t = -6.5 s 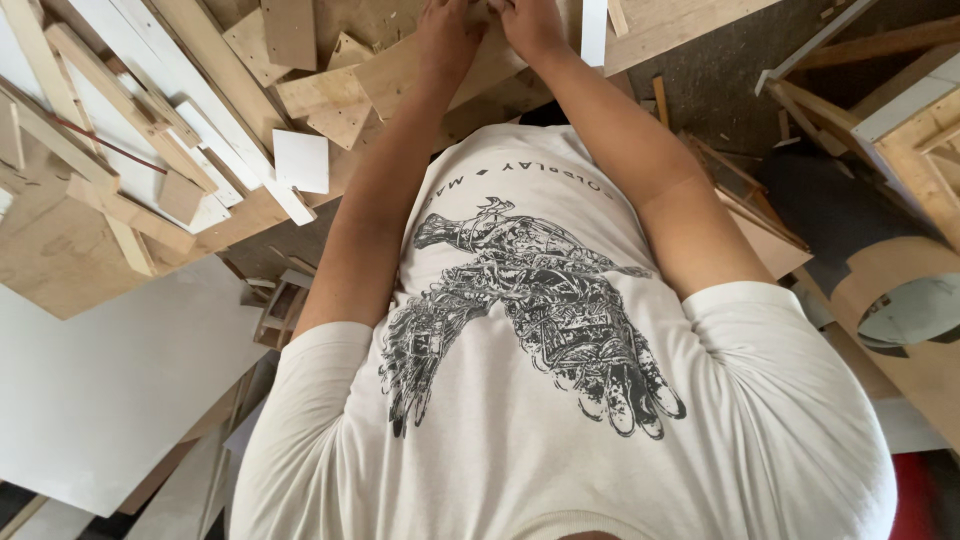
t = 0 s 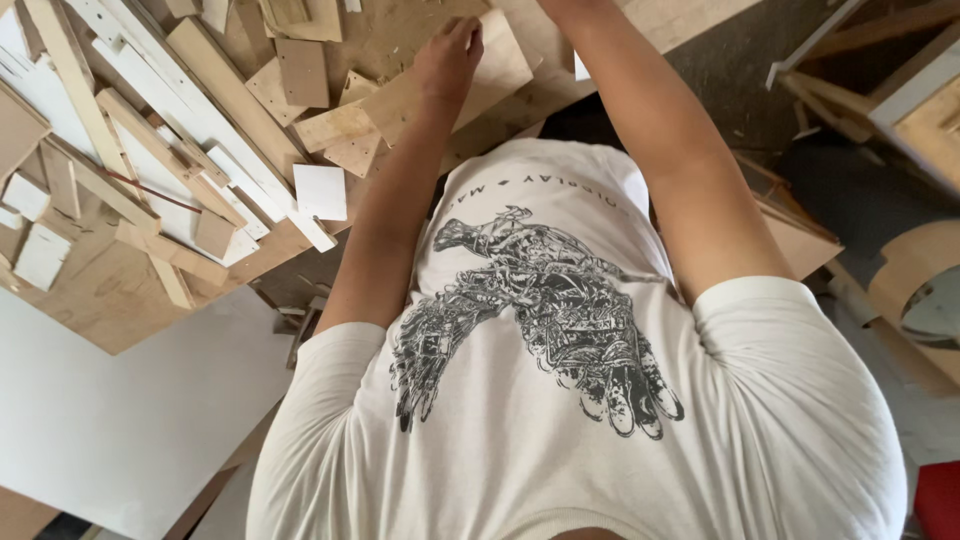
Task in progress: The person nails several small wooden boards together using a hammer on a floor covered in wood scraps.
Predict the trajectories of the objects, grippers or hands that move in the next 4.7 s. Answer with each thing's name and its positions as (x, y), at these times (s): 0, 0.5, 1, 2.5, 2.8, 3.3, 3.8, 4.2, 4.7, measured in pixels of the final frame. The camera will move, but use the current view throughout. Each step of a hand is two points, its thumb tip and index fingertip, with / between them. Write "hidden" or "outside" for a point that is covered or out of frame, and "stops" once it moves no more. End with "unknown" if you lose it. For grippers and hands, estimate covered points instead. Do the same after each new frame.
claw hammer with wooden handle: hidden outside (575, 56) (541, 66) (541, 63) (536, 60) (524, 20) (551, 29) (552, 18)
rectangular plywood board with nails: (447, 81) (448, 111) (443, 105) (450, 88) (447, 88) (445, 94) (418, 89) (454, 100) (465, 92)
left hand: (478, 33)/(476, 29) (480, 67)/(480, 58) (478, 58)/(479, 48) (489, 37)/(486, 29) (486, 36)/(486, 28) (479, 35)/(480, 28) (468, 84)/(427, 13) (482, 94)/(459, 35) (484, 85)/(467, 30)
right hand: (527, 25)/outside outside (578, 93)/(593, 66) (551, 99)/(552, 57) (547, 96)/(553, 52) (548, 88)/(551, 43) (534, 59)/(541, 8) (557, 68)/(569, 21) (558, 60)/(565, 9)

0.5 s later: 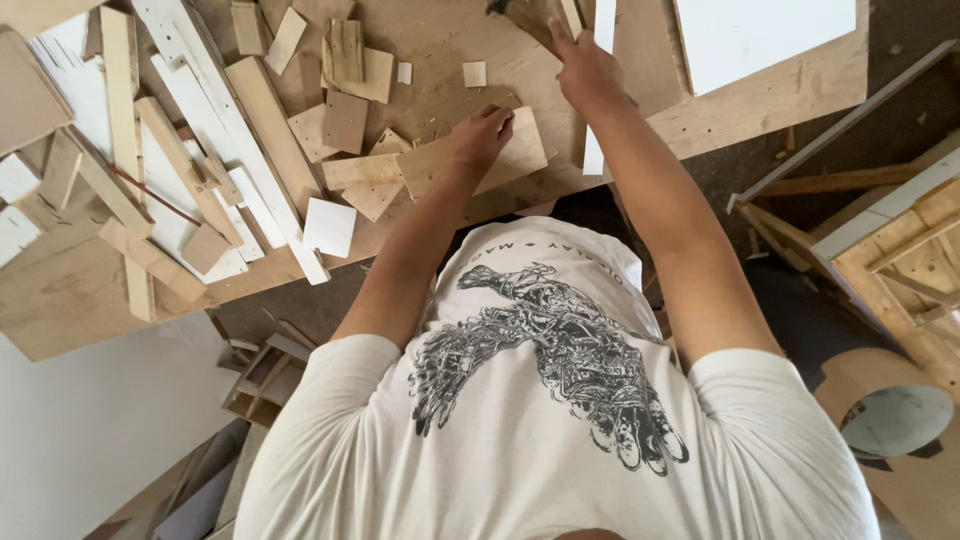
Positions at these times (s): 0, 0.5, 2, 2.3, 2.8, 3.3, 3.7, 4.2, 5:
claw hammer with wooden handle: (543, 33) (592, 127) (563, 128) (564, 126) (560, 122) (554, 90) (575, 102) (576, 95) (611, 108)
rectangular plywood board with nails: (474, 154) (471, 149) (477, 139) (476, 136) (473, 141) (451, 131) (479, 148) (491, 143) (414, 144)
left hand: (509, 124)/(510, 116) (509, 115)/(511, 107) (519, 103)/(517, 96) (518, 99)/(519, 94) (513, 98)/(514, 93) (496, 134)/(473, 71) (504, 149)/(496, 94) (508, 141)/(504, 91) (458, 167)/(395, 86)
right hand: (566, 71)/(557, 21) (591, 157)/(606, 137) (567, 157)/(574, 122) (565, 154)/(575, 119) (566, 147)/(575, 111) (558, 122)/(571, 83) (576, 134)/(590, 99) (577, 128)/(588, 90) (607, 132)/(622, 95)

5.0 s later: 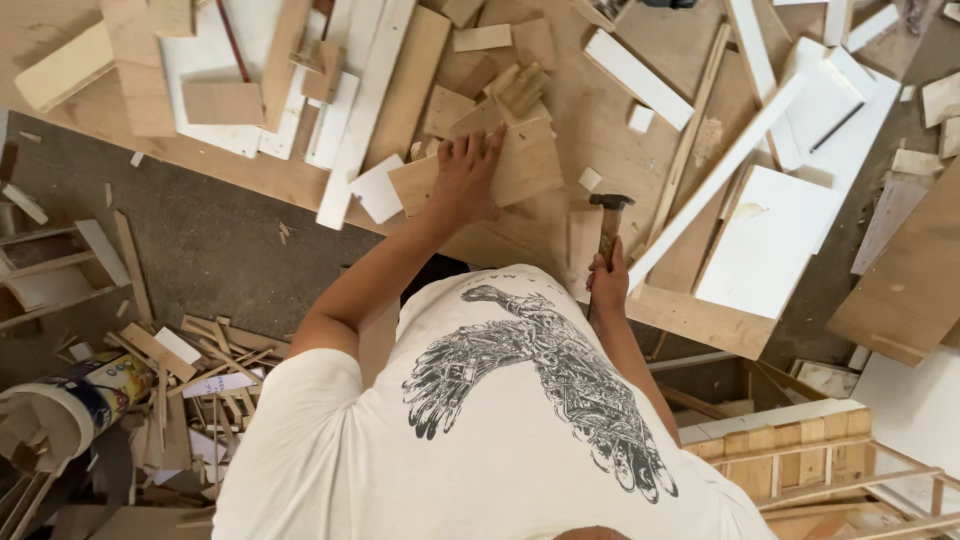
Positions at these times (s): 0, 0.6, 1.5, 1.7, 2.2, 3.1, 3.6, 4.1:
claw hammer with wooden handle: (607, 240) (619, 248) (598, 239) (596, 235) (587, 245) (606, 278) (626, 288) (615, 256)
rectangular plywood board with nails: (477, 174) (470, 181) (492, 172) (490, 168) (489, 172) (501, 164) (529, 200) (522, 199)
left hand: (495, 213)/(500, 124) (487, 217)/(492, 133) (501, 216)/(527, 130) (501, 210)/(525, 127) (500, 191)/(524, 126) (508, 209)/(538, 128) (533, 242)/(562, 177) (522, 241)/(550, 181)
right hand: (597, 255)/(617, 235) (609, 259)/(632, 243) (590, 249)/(605, 228) (587, 252)/(602, 231) (578, 254)/(594, 237) (596, 287)/(607, 272) (615, 297)/(613, 291) (605, 274)/(617, 259)

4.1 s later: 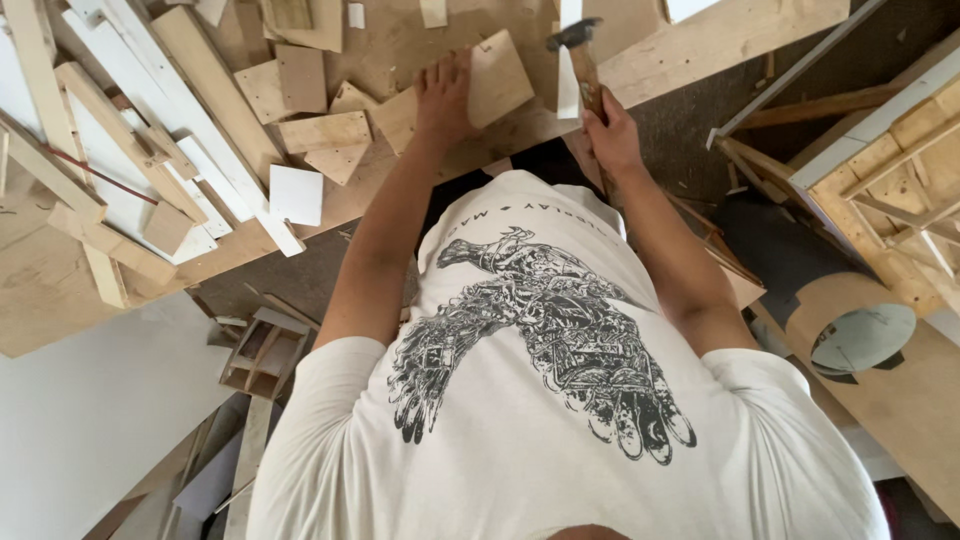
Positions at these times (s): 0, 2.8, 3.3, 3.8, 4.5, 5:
claw hammer with wooden handle: (590, 87) hidden hidden (523, 78) (531, 79) (553, 70)
rectangular plywood board with nails: (453, 93) hidden hidden (433, 110) (437, 109) (452, 91)

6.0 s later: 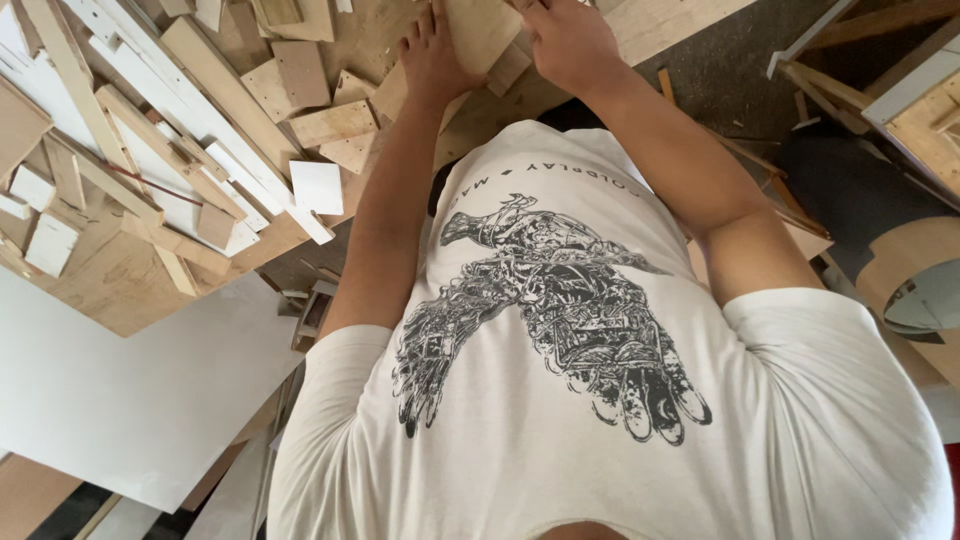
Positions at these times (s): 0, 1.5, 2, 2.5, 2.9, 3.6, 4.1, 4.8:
claw hammer with wooden handle: (519, 8) (529, 18) (520, 8) (531, 17) (525, 11) (532, 8) (536, 3) (550, 1)
left hand: (481, 79)/outside outside (480, 28)/outside (495, 36)/outside (491, 68)/outside (489, 71)/outside (484, 73)/outside (483, 78)/outside
right hand: (533, 27)/outside (537, 48)/outside (536, 42)/outside (548, 53)/(543, 4) (539, 51)/(527, 4) (541, 45)/outside (538, 33)/outside (552, 36)/outside

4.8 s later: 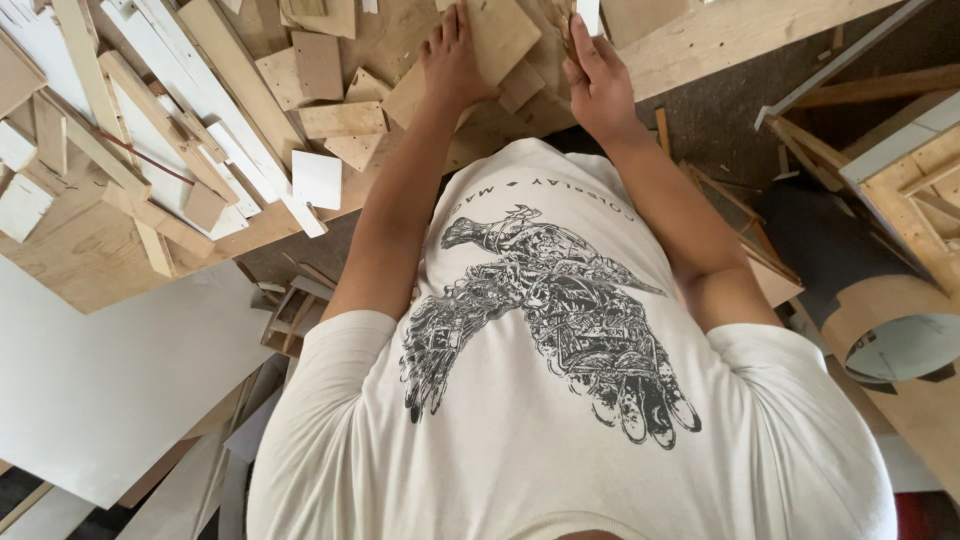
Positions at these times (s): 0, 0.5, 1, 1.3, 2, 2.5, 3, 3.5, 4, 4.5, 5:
claw hammer with wooden handle: (569, 30) (571, 53) (542, 73) (546, 64) (544, 79) (548, 77) (562, 82) (570, 74) (599, 84) (674, 80) (635, 94)
rectangular plywood board with nails: (462, 64) (460, 94) (466, 90) (456, 92) (458, 99) (461, 98) (461, 102) (474, 85) (481, 97) (492, 92) (492, 94)
left hand: (494, 95)/(457, 2) (493, 125)/(460, 39) (498, 125)/(466, 40) (492, 125)/(456, 40) (496, 134)/(463, 45) (499, 132)/(464, 45) (499, 133)/(464, 47) (516, 119)/(479, 27) (523, 128)/(489, 40) (522, 138)/(490, 48) (522, 137)/(491, 47)
right hand: (566, 63)/(577, 20) (577, 84)/(586, 40) (561, 108)/(557, 68) (564, 102)/(560, 60) (553, 111)/(557, 71) (556, 108)/(562, 72) (569, 109)/(575, 75) (573, 110)/(588, 66) (589, 120)/(605, 71) (635, 109)/(655, 81) (598, 142)/(610, 111)

